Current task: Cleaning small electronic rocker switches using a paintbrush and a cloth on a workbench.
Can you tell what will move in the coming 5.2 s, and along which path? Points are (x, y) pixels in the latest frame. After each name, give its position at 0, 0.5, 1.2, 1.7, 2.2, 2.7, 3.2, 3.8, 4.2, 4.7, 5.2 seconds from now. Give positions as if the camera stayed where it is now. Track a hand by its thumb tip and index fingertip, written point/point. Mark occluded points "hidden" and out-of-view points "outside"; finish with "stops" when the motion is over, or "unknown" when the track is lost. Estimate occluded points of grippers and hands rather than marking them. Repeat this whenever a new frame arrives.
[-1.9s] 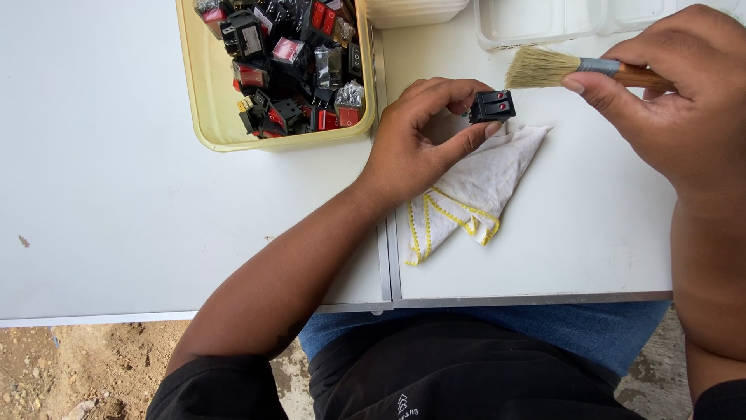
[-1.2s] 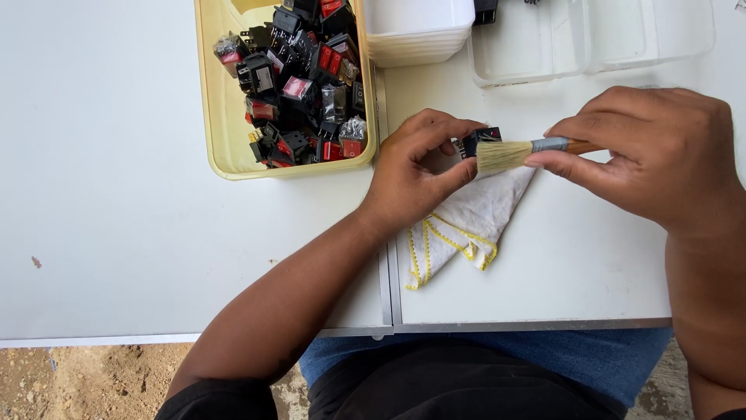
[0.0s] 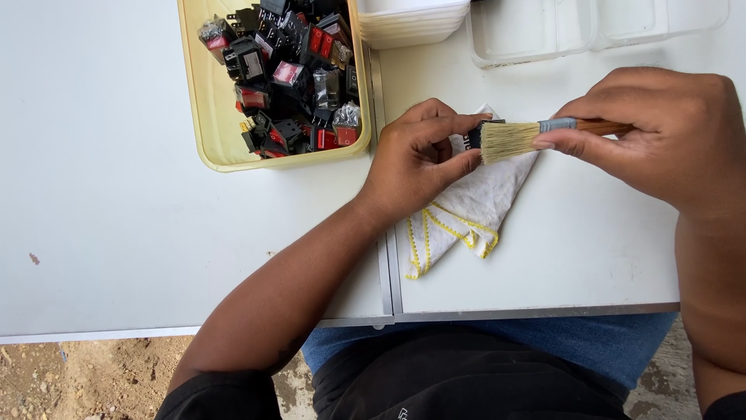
black double rocker switch: (476, 135) (488, 137) (488, 139) (490, 138) (486, 130) (481, 115) (477, 116) (476, 109) (467, 106) (469, 105) (486, 137)
wooden-handled paintbrush: (558, 127) (573, 100) (572, 108) (544, 182) (572, 143) (591, 89) (567, 112) (616, 103) (559, 91) (603, 65) (603, 107)
left hand: (477, 155)/(485, 116) (484, 155)/(487, 115) (482, 154)/(488, 120) (487, 158)/(491, 120) (484, 151)/(485, 111) (477, 141)/(477, 101) (476, 139)/(476, 101) (472, 131)/(471, 102) (460, 116)/(465, 113) (461, 113)/(465, 112) (483, 151)/(488, 137)
right hand: (534, 141)/(564, 122) (545, 109)/(580, 83) (547, 112)/(562, 92) (544, 185)/(541, 169) (566, 145)/(560, 123) (574, 113)/(585, 67) (548, 137)/(557, 88) (592, 129)/(602, 68) (532, 108)/(555, 65) (571, 79)/(607, 33) (545, 139)/(568, 86)

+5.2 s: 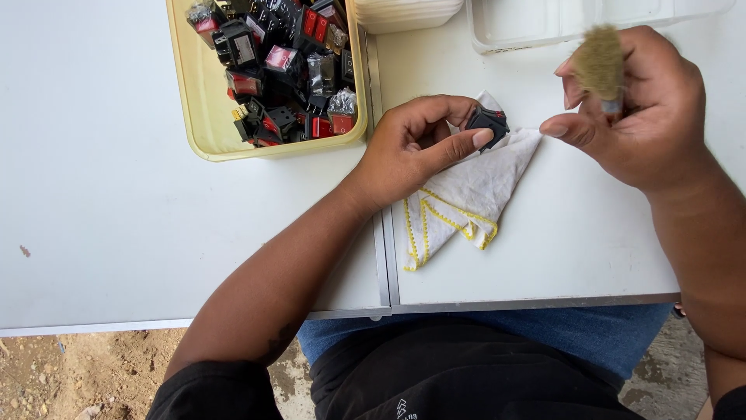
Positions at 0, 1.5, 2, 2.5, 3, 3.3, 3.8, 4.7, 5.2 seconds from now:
black double rocker switch: (487, 125) (474, 117) (471, 117) (469, 123) (477, 131) (479, 136) (476, 97) (473, 106) (475, 110)
wooden-handled paintbrush: (608, 93) (593, 80) (564, 111) (536, 146) (526, 142) (553, 133) (551, 113) (557, 104) (555, 97)
left hand: (484, 139)/(489, 125) (479, 134)/(474, 102) (478, 133)/(474, 105) (473, 141)/(472, 109) (473, 150)/(477, 119) (486, 151)/(485, 116) (466, 118)/(477, 72) (457, 99)/(479, 78) (460, 104)/(484, 86)
right hand: (548, 127)/(573, 72) (570, 102)/(581, 54) (539, 125)/(536, 93) (522, 155)/(507, 134) (530, 126)/(487, 118) (518, 126)/(500, 116) (508, 164)/(511, 90) (519, 98)/(543, 86) (512, 86)/(530, 73)

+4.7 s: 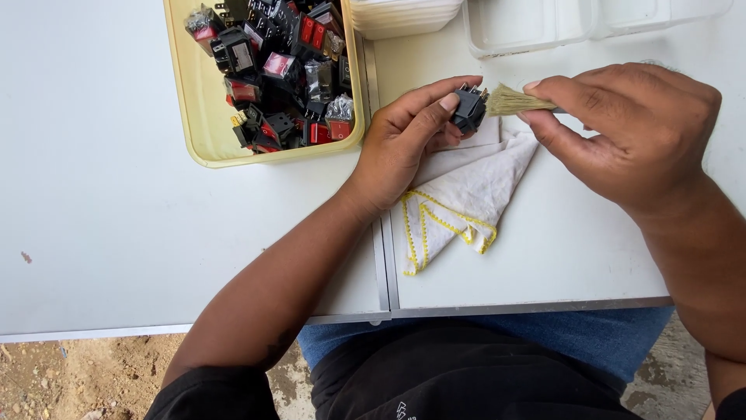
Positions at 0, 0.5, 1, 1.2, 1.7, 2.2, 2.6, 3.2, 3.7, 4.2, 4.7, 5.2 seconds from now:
black double rocker switch: (469, 108) (471, 112) (468, 104) (470, 113) (466, 105) (466, 109) (467, 110) (477, 102) (491, 119) (494, 135) (465, 97) (464, 102)
wooden-handled paintbrush: (552, 106) (551, 99) (544, 123) (553, 91) (527, 139) (539, 129) (556, 112) (576, 93) (580, 88) (554, 123) (562, 108) (554, 104)
left hand: (453, 102)/(475, 81) (456, 106)/(480, 88) (451, 97)/(473, 81) (454, 101)/(476, 90) (449, 96)/(468, 85) (452, 99)/(475, 87) (450, 97)/(480, 91) (455, 103)/(477, 65) (470, 125)/(496, 88) (475, 138)/(479, 113) (460, 112)/(444, 92) (471, 122)/(441, 106)
right hand: (515, 100)/(539, 88) (508, 88)/(526, 75) (507, 128)/(516, 104) (514, 80)/(530, 67) (492, 137)/(501, 126) (502, 125)/(509, 117) (516, 105)/(525, 95) (528, 87)/(544, 67) (531, 85)/(546, 65) (523, 119)/(517, 112) (524, 111)/(556, 83) (511, 104)/(542, 91)

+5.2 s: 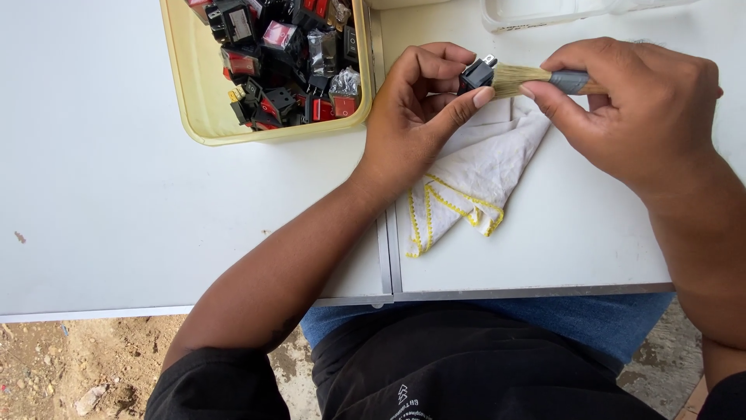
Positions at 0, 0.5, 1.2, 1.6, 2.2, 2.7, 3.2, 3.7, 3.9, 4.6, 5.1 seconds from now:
black double rocker switch: (477, 76) (482, 101) (477, 98) (477, 98) (484, 101) (478, 104) (480, 103) (483, 98) (475, 95) (477, 99) (483, 83)
wooden-handled paintbrush: (569, 82) (563, 76) (561, 77) (554, 86) (576, 89) (546, 106) (561, 99) (580, 76) (553, 98) (551, 102) (576, 85)
left hand: (482, 98)/(452, 80) (491, 116)/(475, 99) (486, 113)/(467, 96) (485, 110)/(475, 80) (483, 107)/(481, 76) (482, 103)/(480, 79) (482, 103)/(478, 79) (482, 100)/(480, 74) (481, 98)/(476, 73) (480, 100)/(478, 77) (473, 91)/(470, 61)
right hand: (523, 81)/(557, 66) (510, 69)/(554, 65) (510, 72)/(555, 69) (524, 82)/(534, 70) (538, 89)/(537, 69) (517, 108)/(507, 85) (535, 99)/(525, 82) (550, 78)/(550, 48) (537, 107)/(521, 86) (532, 111)/(516, 86) (541, 103)/(543, 66)

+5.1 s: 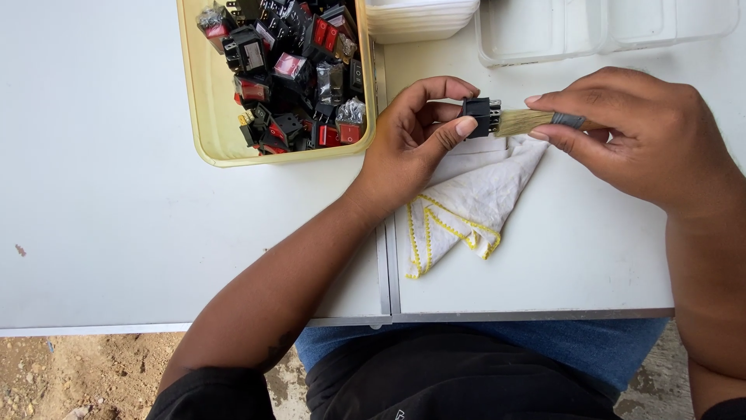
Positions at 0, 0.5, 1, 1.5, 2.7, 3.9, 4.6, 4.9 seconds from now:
wooden-handled paintbrush: (567, 120) (566, 118) (575, 130) (576, 107) (572, 119) (583, 114) stops
right hand: (535, 135)/(536, 102) (529, 119)/(536, 95) (539, 140)/(543, 112) (539, 106)/(548, 82) (543, 121)/(548, 100) (548, 117)/(560, 95) (542, 122)/(550, 97) (546, 119)/(553, 94)

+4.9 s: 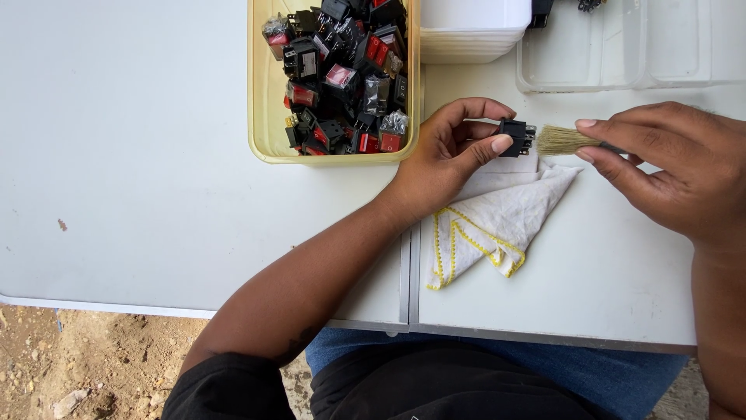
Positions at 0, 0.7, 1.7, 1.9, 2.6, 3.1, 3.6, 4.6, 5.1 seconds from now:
black double rocker switch: (515, 138) (513, 131) (507, 131) stops
wooden-handled paintbrush: (610, 145) (630, 127) (604, 135) (586, 159) (588, 159) (573, 148) (595, 132) (606, 126) (574, 158)
left hand: (505, 141)/(506, 115) (506, 140)/(501, 115) (506, 144)/(499, 119) (504, 141)/(497, 117) (504, 144)/(492, 118) (508, 140)/(495, 115) (508, 143)/(488, 120) (508, 142)/(490, 116) (509, 141)/(493, 116)
right hand: (577, 146)/(587, 123) (599, 121)/(602, 99) (575, 139)/(578, 111) (563, 164)/(560, 131) (564, 164)/(561, 130) (550, 150)/(551, 122) (557, 124)/(573, 111) (562, 120)/(579, 102) (541, 148)/(554, 130)

